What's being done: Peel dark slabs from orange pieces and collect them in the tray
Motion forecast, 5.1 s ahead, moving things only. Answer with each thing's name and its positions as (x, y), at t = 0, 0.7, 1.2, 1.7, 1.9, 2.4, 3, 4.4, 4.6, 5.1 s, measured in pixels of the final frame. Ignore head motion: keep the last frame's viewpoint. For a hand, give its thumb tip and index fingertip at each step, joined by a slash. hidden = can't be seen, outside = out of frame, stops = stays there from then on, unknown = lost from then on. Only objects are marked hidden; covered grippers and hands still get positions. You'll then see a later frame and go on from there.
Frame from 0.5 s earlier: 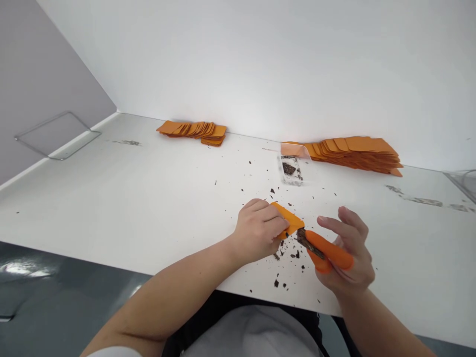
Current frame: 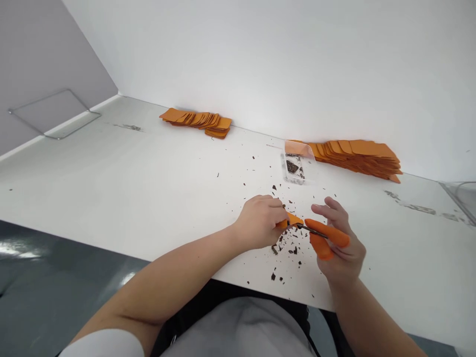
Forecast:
orange paper sleeve: (289, 221) (286, 223) (286, 221) (286, 219) (284, 219) (283, 218) (290, 222) (293, 223) (292, 219) (295, 211)
thin dark slab: (306, 227) (300, 221) (295, 221) (291, 215) (287, 216) (288, 218) hidden hidden hidden (304, 205)
left hand: (287, 223)/(282, 226) (290, 229)/(273, 230) (292, 231)/(279, 234) (292, 224)/(281, 229) (291, 224)/(283, 230) (284, 221)/(283, 226) (286, 224)/(286, 230) (288, 221)/(279, 231) (287, 215)/(278, 226) (289, 212)/(282, 222)
right hand: (309, 232)/(312, 223) (306, 225)/(302, 220) (295, 228)/(292, 218) (294, 232)/(299, 214) (293, 231)/(293, 219) (291, 224)/(287, 214) (306, 222)/(302, 225) (303, 222)/(304, 210) (305, 220)/(303, 211) (302, 221)/(299, 214)

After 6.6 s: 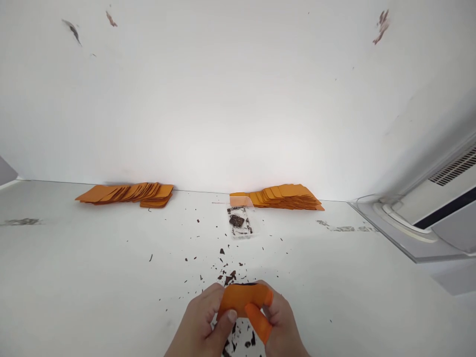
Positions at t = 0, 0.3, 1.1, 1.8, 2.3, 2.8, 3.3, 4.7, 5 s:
orange paper sleeve: (242, 299) (241, 299) (241, 299) (242, 299) (242, 300) (250, 293) (271, 265) (306, 187) (305, 187)
thin dark slab: (246, 285) (246, 283) (246, 284) (245, 284) (247, 285) (257, 277) hidden hidden hidden
left hand: (235, 303)/(241, 319) (234, 304)/(235, 326) (235, 303)/(240, 317) (235, 308)/(239, 316) (234, 309)/(237, 320) (231, 310)/(234, 320) (229, 308)/(230, 318) unknown
right hand: (248, 301)/(239, 300) (246, 303)/(239, 303) (246, 301)/(235, 293) (245, 303)/(235, 296) (246, 303)/(237, 299) (255, 295)/(245, 286) (271, 272)/(264, 266) (308, 182)/(310, 182) unknown

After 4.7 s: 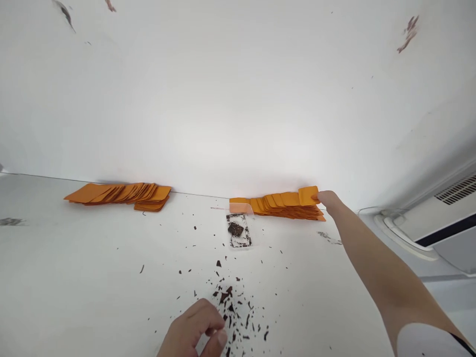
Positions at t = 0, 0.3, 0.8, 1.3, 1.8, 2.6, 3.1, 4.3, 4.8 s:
orange paper sleeve: (309, 195) (307, 196) (304, 196) (303, 198) (293, 200) (289, 200) hidden (301, 199) (301, 199)

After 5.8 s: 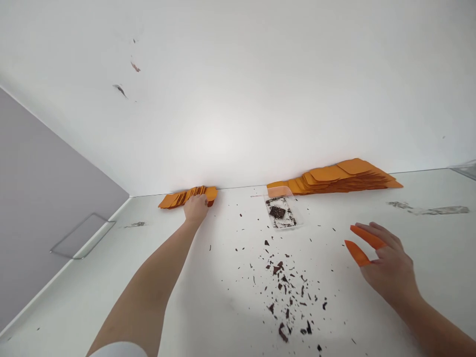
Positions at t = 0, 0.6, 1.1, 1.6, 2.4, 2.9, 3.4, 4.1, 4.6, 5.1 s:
orange paper sleeve: (210, 193) (238, 217) (284, 272) (285, 290) (281, 293) (278, 299) (286, 296) stops
thin dark slab: (277, 212) (277, 212) (277, 212) (277, 212) (277, 212) (277, 212) (277, 212) (285, 213) (290, 214) (292, 288)
left hand: (203, 204)/(207, 204) (230, 221)/(228, 223) (277, 277)/(283, 277) (279, 291)/(287, 281) (279, 293)/(275, 306) (283, 302)/(276, 311) (286, 304)/(275, 317) (284, 304)/(264, 314) (284, 301)/(265, 315) (284, 302)/(272, 316)
right hand: (351, 243)/(351, 229) (342, 250)/(341, 234) (293, 278)/(289, 275) (295, 290)/(296, 294) (288, 305)/(280, 298) (289, 301)/(283, 284) (301, 228)/(299, 218) (276, 211)/(278, 206) (281, 209)/(286, 206) (308, 291)/(313, 292)

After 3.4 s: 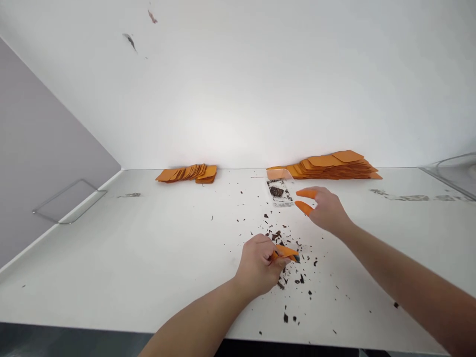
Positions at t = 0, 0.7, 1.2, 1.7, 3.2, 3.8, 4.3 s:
orange paper sleeve: (285, 252) (281, 253) (282, 250) (283, 251) (287, 262) (284, 260) (286, 254)
thin dark slab: (277, 191) (283, 193) (287, 193) (300, 230) (311, 256) (306, 256) (305, 259)
left hand: (286, 257)/(276, 268) (283, 258)/(266, 265) (283, 255)/(267, 265) (284, 255)/(273, 266) (297, 270)/(287, 274) (295, 266)/(282, 272) (290, 258)/(285, 266)
right hand: (298, 201)/(296, 195) (273, 192)/(275, 188) (279, 189)/(283, 187) (314, 232)/(318, 231) (324, 256)/(326, 248) (319, 256)/(321, 250) (316, 261)/(317, 258)

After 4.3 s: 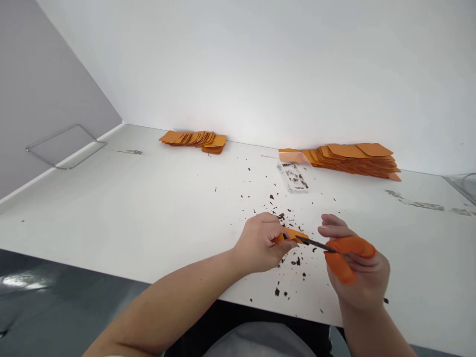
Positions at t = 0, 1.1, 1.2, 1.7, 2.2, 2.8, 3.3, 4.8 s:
orange paper sleeve: (292, 236) (297, 241) (297, 241) (293, 242) (291, 242) (290, 240) (283, 230) (297, 237)
thin dark slab: (315, 244) (318, 246) (316, 246) (312, 240) (307, 244) (294, 240) (288, 230) hidden
left hand: (296, 240)/(289, 247) (300, 244)/(295, 247) (297, 243)/(295, 247) (301, 246)/(294, 249) (295, 243)/(296, 246) (295, 241)/(291, 245) (290, 232)/(287, 239) (287, 239)/(281, 249)
right hand: (326, 249)/(330, 245) (331, 247)/(333, 245) (329, 248)/(330, 244) (328, 242)/(326, 237) (319, 249)/(325, 247) (300, 240)/(300, 237) (295, 238)/(294, 223) (308, 232)/(302, 233)

